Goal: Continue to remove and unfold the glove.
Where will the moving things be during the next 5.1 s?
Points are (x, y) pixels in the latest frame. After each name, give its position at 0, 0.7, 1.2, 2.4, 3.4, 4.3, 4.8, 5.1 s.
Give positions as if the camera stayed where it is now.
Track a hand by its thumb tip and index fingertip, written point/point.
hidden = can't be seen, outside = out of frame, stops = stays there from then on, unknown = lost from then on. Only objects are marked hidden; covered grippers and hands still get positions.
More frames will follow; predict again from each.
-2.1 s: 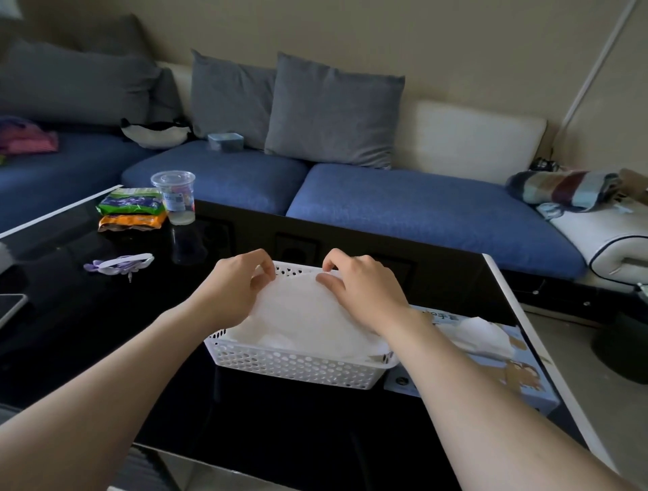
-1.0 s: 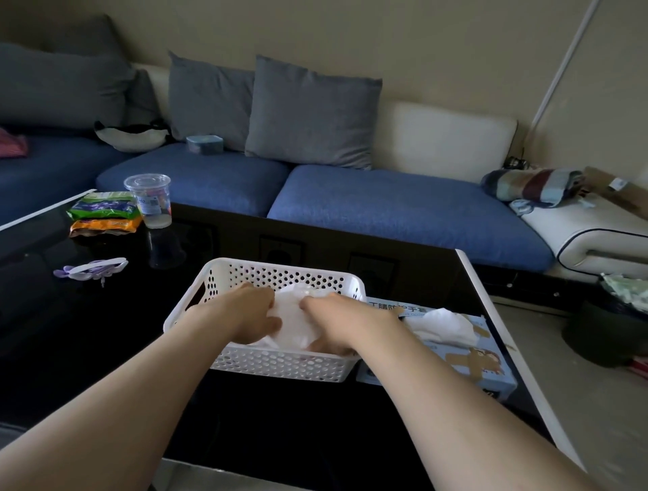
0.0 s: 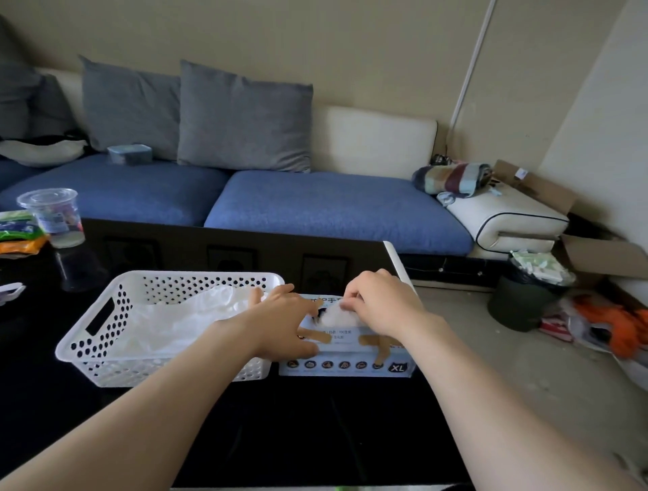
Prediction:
white disposable glove: (339, 316) (339, 310) (347, 265) (283, 294) (259, 316) (183, 328) (205, 324) (209, 325)
left hand: (319, 346)/(318, 313) (318, 347)/(316, 317) (317, 347)/(317, 317) (271, 224)/(251, 259) (225, 256)/(221, 284) (154, 285)/(131, 283) (193, 332)/(187, 311) (197, 340)/(185, 311)
right hand: (339, 301)/(351, 316) (337, 295)/(335, 301) (365, 224)/(369, 255) (299, 279)/(289, 261) (278, 271)/(271, 274) (209, 284)/(208, 275) (232, 353)/(236, 318) (240, 352)/(235, 323)

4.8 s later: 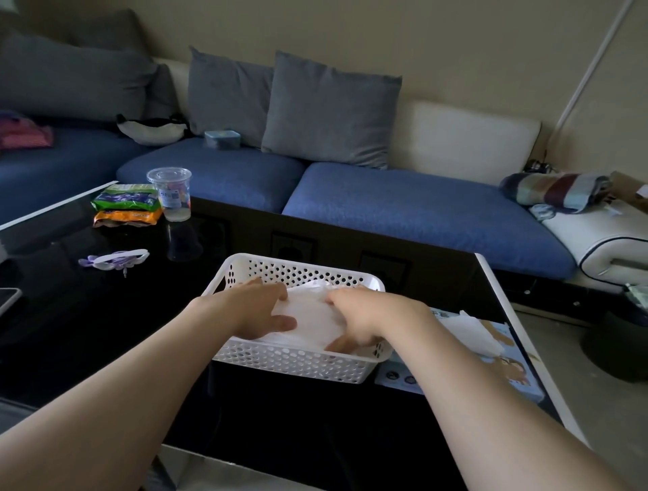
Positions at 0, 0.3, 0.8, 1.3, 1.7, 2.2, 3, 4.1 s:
white disposable glove: (307, 317) (309, 318) (299, 305) stops
white disposable glove: (472, 333) (472, 333) (463, 333) (454, 333) (454, 324) (471, 275) (456, 325) (446, 315)
left hand: (294, 323)/(285, 299) (299, 332)/(284, 299) (344, 285)/(335, 296) (417, 356)/(416, 324) (412, 359)/(413, 326) (414, 358)/(412, 327) (398, 227)/(390, 256) (375, 246)/(340, 278)
right hand: (332, 352)/(332, 315) (336, 351)/(329, 319) (371, 279)/(366, 269) (440, 333)/(435, 322) (442, 287)/(438, 303) (478, 234)/(470, 260) (399, 265)/(391, 269) (419, 267)/(405, 288)

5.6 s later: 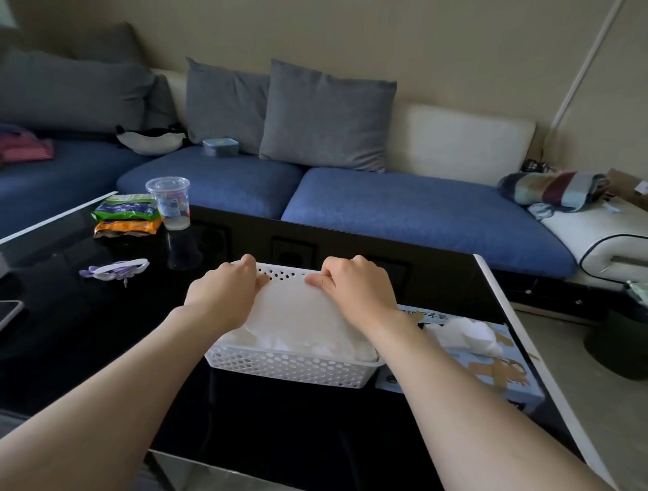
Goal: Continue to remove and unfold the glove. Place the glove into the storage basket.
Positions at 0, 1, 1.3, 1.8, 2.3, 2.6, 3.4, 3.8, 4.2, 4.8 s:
white disposable glove: (296, 317) (324, 323) (387, 338) stops
white disposable glove: (466, 336) (466, 336) (459, 336) (449, 336) (437, 303) (451, 282) (462, 258) (431, 307) (402, 297) (394, 304)
left hand: (262, 268)/(242, 280) (298, 327)/(285, 303) (335, 299)/(326, 304) (418, 355)/(419, 331) (421, 360)/(417, 331) (420, 362)/(415, 332) (427, 333)/(428, 305) (391, 249)/(400, 255) (361, 231)/(364, 239) (368, 254)/(370, 274)
right hand: (305, 275)/(333, 283) (327, 352)/(334, 328) (377, 293)/(362, 295) (449, 332)/(441, 321) (444, 275)/(442, 291) (470, 252)/(465, 275) (480, 220)/(486, 262) (424, 250)/(408, 278) (390, 260)/(389, 263) (415, 258)/(405, 276)

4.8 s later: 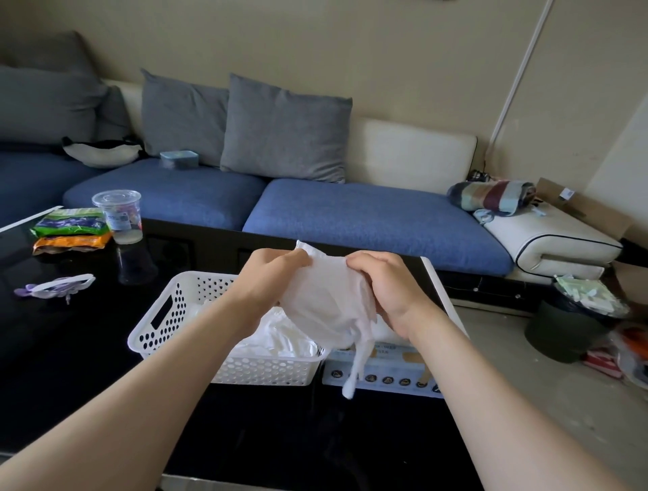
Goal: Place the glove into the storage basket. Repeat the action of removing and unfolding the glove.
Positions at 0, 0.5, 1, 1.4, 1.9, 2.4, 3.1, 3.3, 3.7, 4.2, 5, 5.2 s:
white disposable glove: (326, 302) (321, 317) (282, 314) (240, 327) (251, 324) (264, 324) (243, 317) stops
white disposable glove: (385, 332) (385, 332) (385, 332) (385, 332) (385, 332) (385, 332) (384, 329) (387, 331) (389, 324) (392, 267) (351, 309) (334, 304)
left hand: (306, 258)/(310, 277) (294, 266)/(287, 289) (245, 269)/(235, 283) (207, 289)/(192, 291) (242, 323)/(249, 300) (259, 334)/(244, 309) (353, 338)/(356, 320) (358, 344)/(366, 329) (360, 352)/(366, 337) (364, 344)/(364, 340) (312, 239)/(315, 263) (304, 232)/(310, 255)
right hand: (348, 260)/(338, 276) (337, 272)/(336, 281) (284, 271)/(305, 272) (251, 284)/(261, 274) (266, 347)/(266, 311) (296, 344)/(274, 321) (380, 348)/(375, 316) (392, 332)/(385, 319) (385, 296)/(401, 324) (406, 240)/(406, 265) (335, 267)/(337, 268) (347, 289)/(334, 286)

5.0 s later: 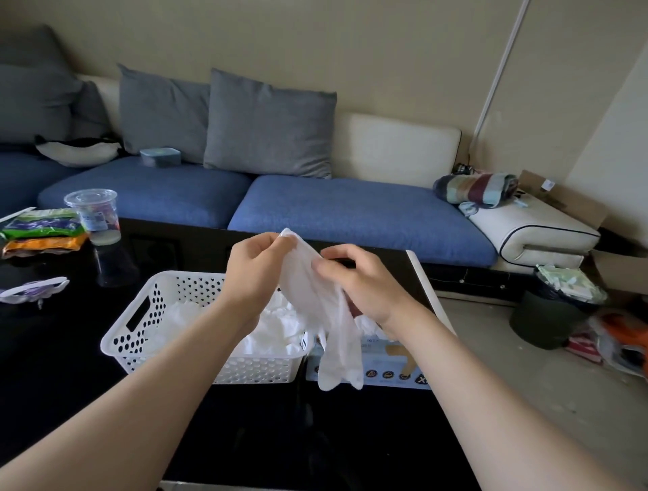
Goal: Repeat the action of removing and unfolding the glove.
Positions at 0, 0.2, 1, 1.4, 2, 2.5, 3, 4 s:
white disposable glove: (322, 304) (305, 300) (296, 314) (249, 313) (189, 321) (194, 319) (248, 324) (248, 324)
white disposable glove: (370, 326) (370, 326) (370, 326) (370, 326) (370, 326) (370, 326) (366, 321) (360, 310)
left hand: (290, 234)/(294, 259) (281, 228)/(289, 250) (270, 236)/(259, 249) (215, 265)/(224, 261) (159, 297)/(185, 290) (210, 319)/(223, 308) (256, 297)/(259, 299) (333, 352)/(336, 322)
right hand: (313, 262)/(316, 263) (327, 284)/(314, 281) (323, 282)/(324, 294) (284, 276)/(290, 279) (254, 286)/(254, 275) (241, 351)/(269, 333) (289, 295)/(288, 293) (355, 276)/(361, 299)

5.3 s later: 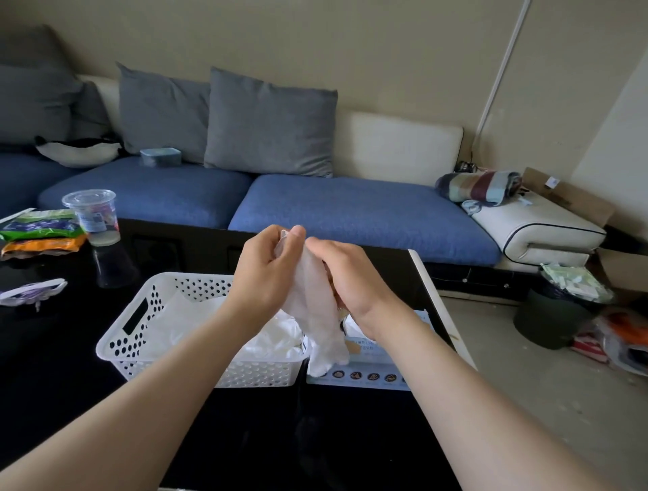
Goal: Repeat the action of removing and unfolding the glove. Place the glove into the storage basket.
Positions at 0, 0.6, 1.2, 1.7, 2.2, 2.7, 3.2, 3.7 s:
white disposable glove: (314, 304) (301, 296) (271, 309) (219, 323) (231, 329) (252, 324) (276, 329) (276, 329)
white disposable glove: (353, 327) (353, 327) (353, 327) (353, 327) (353, 327) (353, 327) (357, 331) (369, 322)
left hand: (302, 225)/(283, 261) (289, 218)/(280, 253) (229, 258)/(227, 277) (181, 275)/(168, 289) (208, 288)/(206, 280) (244, 340)/(236, 300) (285, 309)/(288, 288) (343, 354)/(348, 327)
right hand: (303, 242)/(298, 270) (331, 274)/(336, 286) (281, 269)/(287, 278) (231, 280)/(254, 285) (238, 293)/(251, 283) (285, 317)/(275, 324) (353, 318)/(349, 301) (367, 297)/(379, 319)

